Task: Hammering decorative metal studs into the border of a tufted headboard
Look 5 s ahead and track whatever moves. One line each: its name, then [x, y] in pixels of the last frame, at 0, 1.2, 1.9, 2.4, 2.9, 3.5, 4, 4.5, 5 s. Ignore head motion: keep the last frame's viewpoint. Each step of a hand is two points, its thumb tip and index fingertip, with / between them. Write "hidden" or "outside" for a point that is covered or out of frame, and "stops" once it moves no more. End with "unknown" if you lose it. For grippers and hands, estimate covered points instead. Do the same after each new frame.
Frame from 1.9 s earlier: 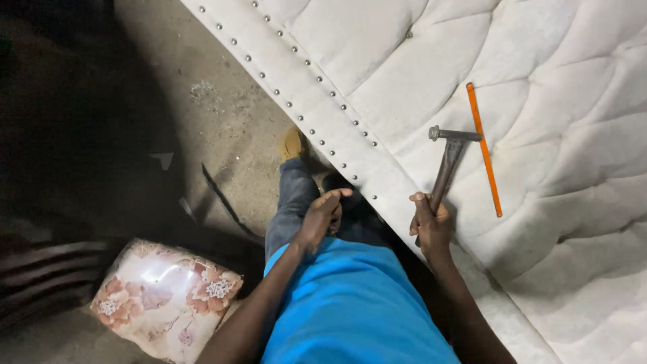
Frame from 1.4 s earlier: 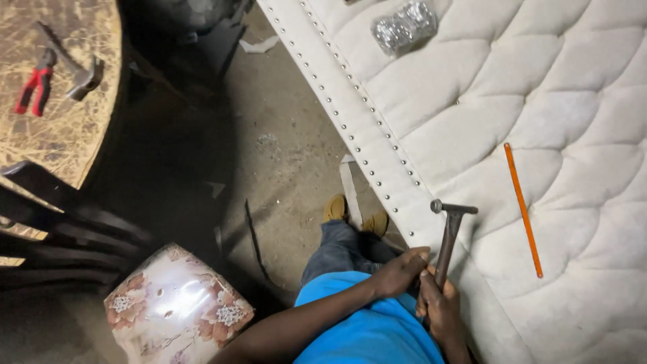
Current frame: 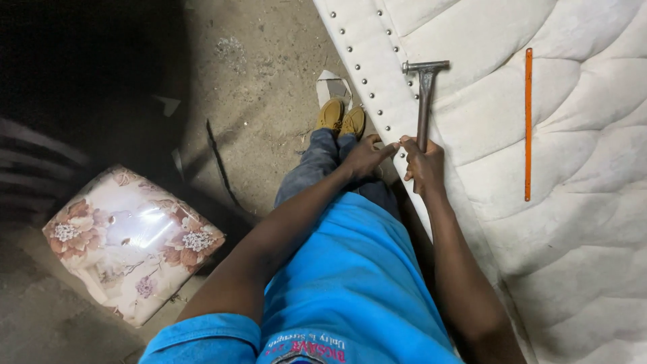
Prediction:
metal hammer: [425, 106] [419, 172] [432, 169] [415, 174] [449, 176] [466, 178] [463, 177] [455, 177] [447, 176]
left hand: [402, 142]/[389, 139] [395, 149]/[397, 139] [383, 153]/[381, 136] [382, 153]/[380, 150] [375, 165]/[386, 160] [429, 182]/[438, 181] [420, 185]/[430, 178] [423, 177]/[433, 183] [422, 179]/[432, 189]
right hand: [403, 139]/[402, 144] [418, 207]/[429, 189] [427, 207]/[442, 187] [412, 207]/[424, 191] [419, 205]/[420, 197] [439, 196]/[436, 190] [429, 203]/[425, 200] [423, 202]/[418, 200] [418, 202]/[413, 200]

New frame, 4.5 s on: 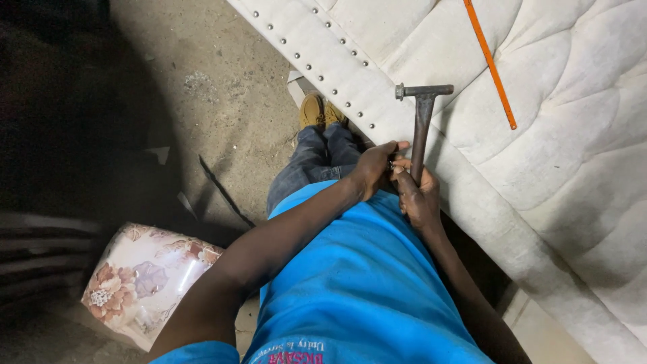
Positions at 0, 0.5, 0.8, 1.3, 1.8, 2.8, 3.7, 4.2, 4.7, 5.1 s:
metal hammer: [421, 129] [413, 131] [402, 134] [418, 124] [437, 113] [407, 101] [415, 103] [418, 106] [417, 168] [421, 170]
silver dome stud: hidden hidden hidden [391, 172] [391, 162] [391, 145] stops
left hand: [394, 141]/[408, 144] [393, 143]/[408, 150] [397, 144]/[409, 155] [389, 129]/[412, 156] [389, 141]/[376, 156] [395, 143]/[377, 151] stops
right hand: [397, 165]/[394, 165] [391, 167]/[389, 166] [384, 175]/[389, 171] [397, 170]/[394, 170] [414, 148]/[407, 154] [392, 135]/[397, 150] [398, 139]/[398, 150] [398, 138]/[397, 151] [427, 199]/[433, 178] [427, 206]/[436, 180]

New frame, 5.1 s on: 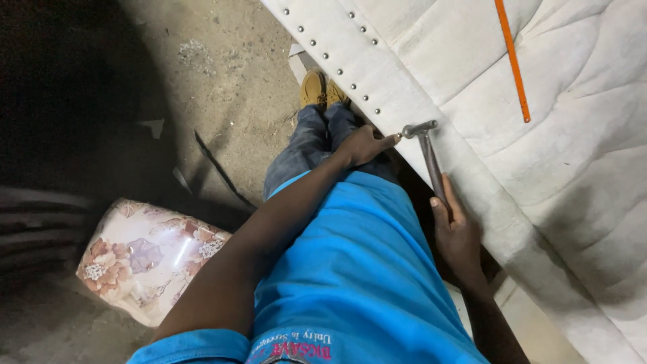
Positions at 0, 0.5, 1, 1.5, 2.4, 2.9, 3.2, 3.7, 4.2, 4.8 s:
metal hammer: [431, 162] [446, 152] [432, 166] [456, 151] [438, 86] [423, 78] [422, 77] [436, 76] [432, 127] [422, 154]
silver dome stud: hidden hidden hidden hidden [403, 130] [392, 120] [391, 120] [390, 119] [389, 121] [386, 123]
left hand: [403, 135]/[383, 139] [398, 146]/[384, 139] [395, 146]/[386, 137] [370, 126]/[381, 124] [393, 118]/[399, 117] [385, 127]/[379, 119] [385, 126]/[384, 116] [388, 122]/[390, 116] [393, 126]/[391, 117] [392, 129]/[388, 117]
right hand: [434, 199]/[445, 172] [443, 202]/[462, 172] [429, 203]/[446, 177] [427, 181]/[425, 177] [408, 131]/[403, 127] [396, 120]/[391, 118] [393, 120]/[391, 117] [392, 119]/[401, 117] [434, 164]/[435, 145] [426, 192]/[435, 170]

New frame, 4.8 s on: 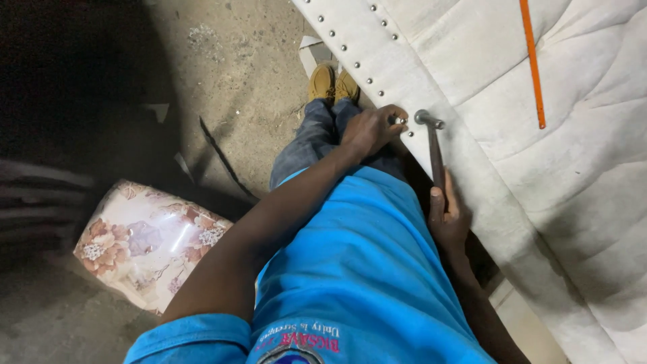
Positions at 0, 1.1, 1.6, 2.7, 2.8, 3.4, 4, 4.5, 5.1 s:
metal hammer: [435, 154] [440, 160] [476, 130] [520, 85] [516, 84] [512, 79] [497, 69] [493, 67] [508, 73]
silver dome stud: hidden hidden hidden [465, 114] [460, 116] [460, 107] [452, 107] [447, 103] [454, 106]
left hand: [406, 128]/[402, 115] [390, 121]/[392, 105] [408, 127]/[420, 119] [428, 108]/[429, 101] [428, 109]/[430, 100] [424, 108]/[430, 98] [433, 103]/[437, 96] [438, 110]/[442, 105] [439, 111]/[443, 99]
right hand: [436, 192]/[446, 171] [435, 193]/[449, 175] [434, 159]/[434, 154] [471, 115]/[467, 111] [461, 117]/[462, 112] [468, 106]/[455, 113] [457, 105]/[449, 111] [450, 102]/[448, 110] [461, 103]/[454, 109]

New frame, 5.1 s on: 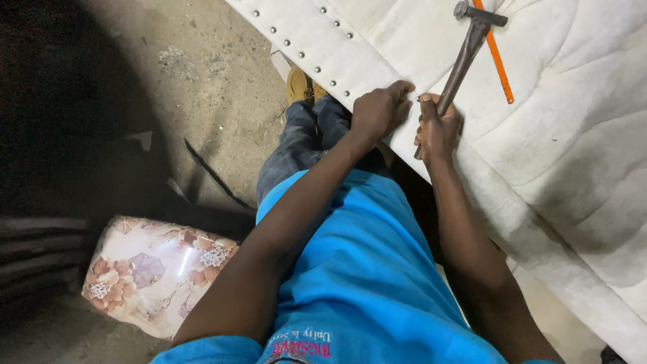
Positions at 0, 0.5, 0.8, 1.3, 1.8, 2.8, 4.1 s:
metal hammer: [465, 58] [456, 58] [459, 61] [455, 130] [443, 135] [445, 127] [444, 41]
left hand: [406, 105]/[408, 92] [409, 104]/[409, 97] [411, 104]/[410, 97] [411, 104]/[409, 97] [405, 111]/[402, 84] [383, 98]/[393, 85] [395, 89]/[391, 78]
right hand: [425, 95]/[420, 101] [418, 95]/[418, 102] [434, 97]/[426, 111] [445, 174]/[462, 152] [438, 174]/[452, 155] [433, 162]/[437, 150] [411, 82]/[408, 90]

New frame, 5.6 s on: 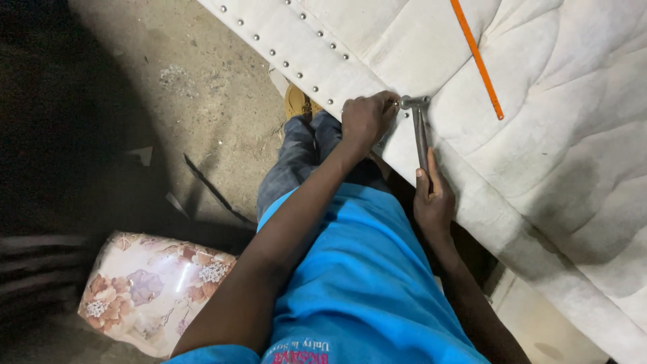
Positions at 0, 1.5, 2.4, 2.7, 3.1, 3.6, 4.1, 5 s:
metal hammer: [421, 136] [425, 106] [420, 48] [411, 47] [413, 48] [403, 119] [424, 119] [404, 125]
left hand: [392, 109]/[395, 100] [392, 132]/[402, 108] [375, 96]/[375, 82] [376, 96]/[376, 84] [380, 98]/[381, 89] [387, 94]/[382, 88] [385, 107]/[378, 77] [382, 122]/[369, 63]
right hand: [423, 172]/[432, 150] [398, 137]/[397, 128] [388, 88]/[385, 89] [386, 87]/[382, 89] [379, 89]/[385, 96] [408, 150]/[416, 127] [416, 162]/[434, 137] [403, 158]/[415, 134]

